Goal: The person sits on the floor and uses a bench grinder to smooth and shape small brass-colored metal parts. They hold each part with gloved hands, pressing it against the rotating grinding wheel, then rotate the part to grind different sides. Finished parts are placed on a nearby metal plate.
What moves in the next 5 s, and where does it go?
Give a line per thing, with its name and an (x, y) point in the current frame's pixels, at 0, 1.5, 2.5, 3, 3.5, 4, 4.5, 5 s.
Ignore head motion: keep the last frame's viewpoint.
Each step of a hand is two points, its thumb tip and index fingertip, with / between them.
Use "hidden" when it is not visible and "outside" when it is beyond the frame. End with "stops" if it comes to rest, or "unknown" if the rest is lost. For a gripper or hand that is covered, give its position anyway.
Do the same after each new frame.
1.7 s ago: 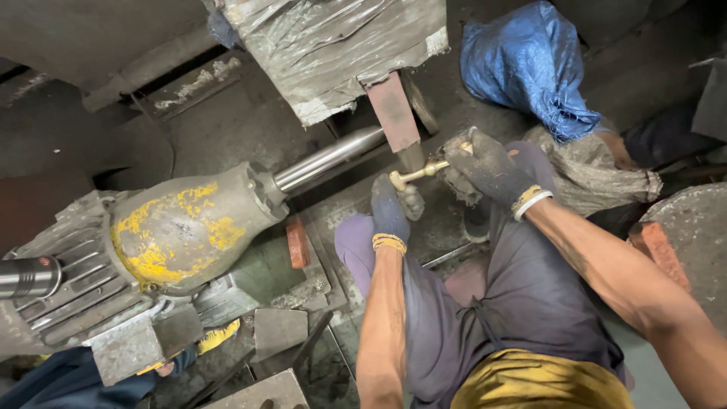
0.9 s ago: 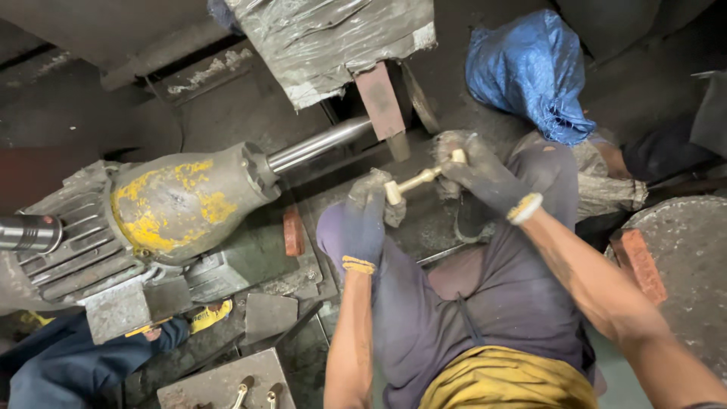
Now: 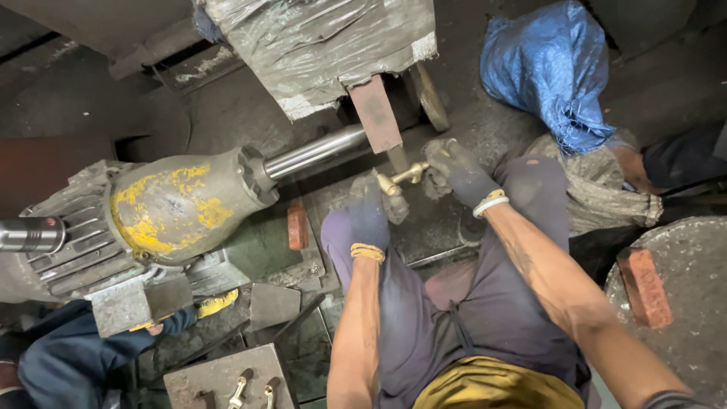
brass pipe fitting with round ends and a central stub: (413, 173) (414, 175) (421, 196) (413, 187) (412, 186) (413, 187) (413, 185) (406, 197)
left hand: (372, 183)/(382, 188) (376, 180)/(387, 186) (373, 192)/(382, 197) (375, 187)/(382, 193) (373, 185)/(383, 191) (376, 184)/(387, 193) (373, 182)/(386, 190) (353, 196)/(364, 207)
right hand: (433, 157)/(430, 161) (431, 158)/(435, 146) (439, 198)/(443, 184) (423, 181)/(427, 170) (424, 175)/(435, 170) (425, 169)/(430, 180) (430, 163)/(434, 178) (435, 178)/(439, 194)

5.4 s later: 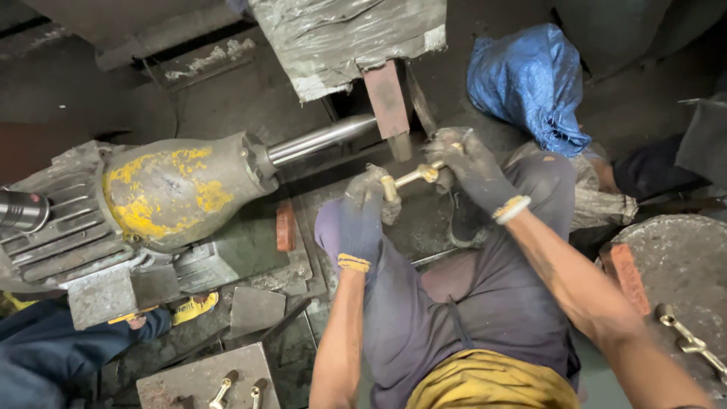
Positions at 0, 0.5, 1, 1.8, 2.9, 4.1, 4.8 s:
brass pipe fitting with round ends and a central stub: (426, 172) (425, 159) (423, 161) (417, 158) (477, 287) (423, 175) (413, 160)
left hand: (377, 182)/(388, 183) (380, 164)/(386, 166) (382, 165)/(388, 172) (381, 161)/(393, 174) (454, 238)/(464, 215) (377, 185)/(385, 184) (369, 166)/(378, 174)
right hand: (445, 148)/(440, 140) (438, 139)/(429, 148) (430, 144)/(425, 157) (433, 136)/(430, 132) (473, 349)/(470, 295) (446, 172)/(453, 157) (427, 149)/(433, 160)

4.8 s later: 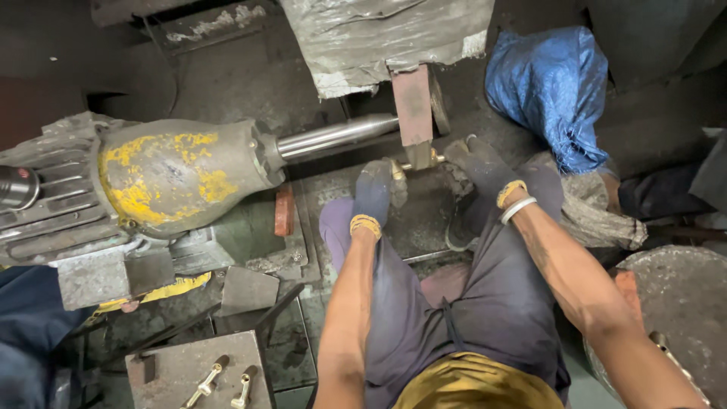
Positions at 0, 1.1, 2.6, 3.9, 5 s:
brass pipe fitting with round ends and a central stub: (433, 160) (445, 166) (438, 160) (440, 162) (453, 158)
left hand: (386, 162)/(394, 171) (397, 168)/(402, 178) (388, 162)/(405, 176) (393, 162)/(400, 162) (404, 160)/(410, 163)
right hand: (449, 149)/(453, 161) (465, 160)/(468, 142) (455, 149)/(457, 150) (458, 157)/(467, 149) (470, 149)/(475, 151)

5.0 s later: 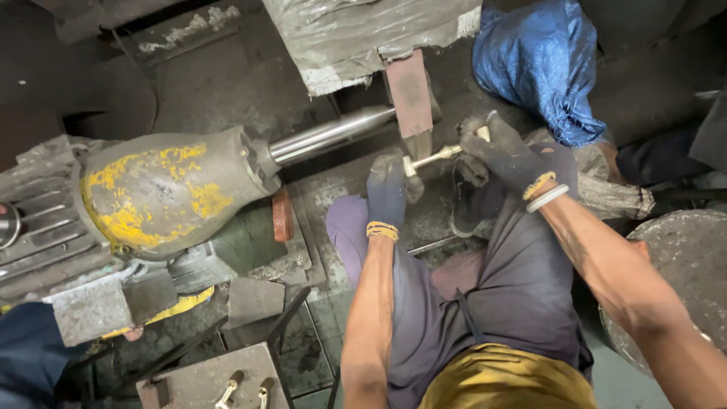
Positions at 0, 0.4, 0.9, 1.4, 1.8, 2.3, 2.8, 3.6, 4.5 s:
brass pipe fitting with round ends and a central stub: (446, 152) (442, 155) (439, 158) (435, 163) (432, 158) (453, 213) (512, 289) (529, 289) (459, 201)
left hand: (397, 159)/(403, 161) (391, 158)/(398, 167) (390, 160)/(403, 173) (383, 162)/(394, 165) (381, 159)/(392, 166) (398, 185)/(409, 185) (487, 236)/(496, 208) (492, 235)/(500, 210) (400, 210)/(407, 193)
right hand: (463, 142)/(468, 143) (462, 145)/(460, 130) (451, 146)/(455, 145) (454, 154)/(453, 144) (447, 140)/(452, 152) (476, 223)/(463, 210) (503, 354)/(497, 322) (515, 348)/(526, 309) (488, 215)/(503, 170)

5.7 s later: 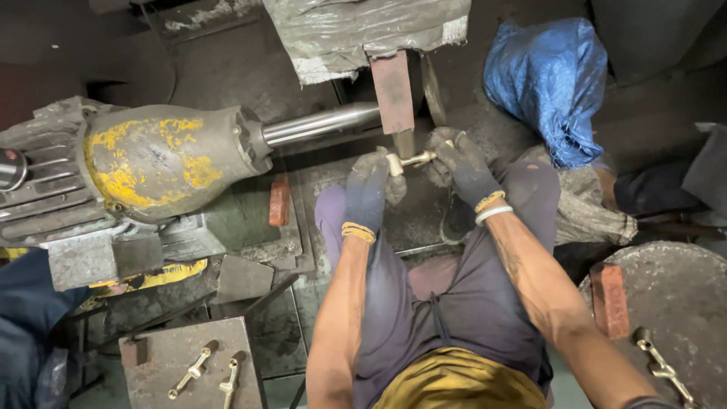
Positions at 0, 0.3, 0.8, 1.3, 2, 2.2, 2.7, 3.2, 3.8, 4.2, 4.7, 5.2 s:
brass pipe fitting with round ends and a central stub: (425, 157) (423, 159) (421, 160) (417, 159) (454, 244) (468, 313) (468, 325) (474, 316) (456, 232) (425, 160) (425, 153) (426, 152)
left hand: (384, 159)/(387, 155) (383, 160)/(389, 163) (383, 162)/(393, 171) (381, 158)/(394, 171) (402, 211)/(414, 211) (442, 251)/(456, 237) (443, 259)/(457, 236) (442, 258)/(459, 235) (397, 226)/(408, 219) (376, 163)/(384, 162) (376, 156)/(383, 156) (379, 152)/(386, 162)
right hand: (435, 142)/(435, 147) (436, 146)/(434, 148) (436, 141)/(433, 145) (432, 139)/(432, 147) (490, 273)/(477, 274) (469, 375)/(445, 348) (454, 390)/(447, 353) (473, 381)/(461, 336) (483, 246)/(492, 239) (445, 159)/(453, 147) (444, 147)/(449, 144) (448, 149)/(446, 143)

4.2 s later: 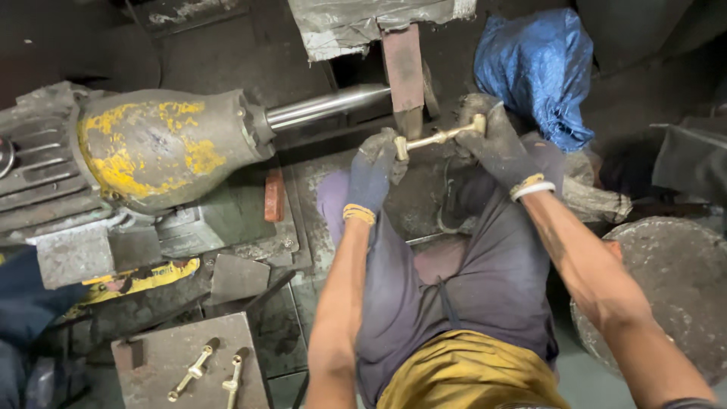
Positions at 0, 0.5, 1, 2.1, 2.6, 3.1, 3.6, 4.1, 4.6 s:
brass pipe fitting with round ends and a central stub: (440, 137) (437, 132) (438, 132) (434, 134) (429, 137) (423, 136) (446, 195) (490, 272) (499, 268)
left hand: (392, 142)/(399, 141) (389, 137)/(395, 137) (392, 133)/(399, 143) (389, 140)/(393, 145) (383, 135)/(388, 136) (382, 132)/(388, 139) (395, 169)/(406, 160) (462, 213)/(469, 179) (472, 208)/(477, 184)
right hand: (459, 135)/(467, 123) (455, 125)/(459, 122) (458, 128)/(455, 123) (451, 136)/(458, 115) (446, 135)/(458, 120) (447, 126)/(447, 136) (493, 216)/(451, 210) (482, 338)/(463, 305) (501, 328)/(479, 307)

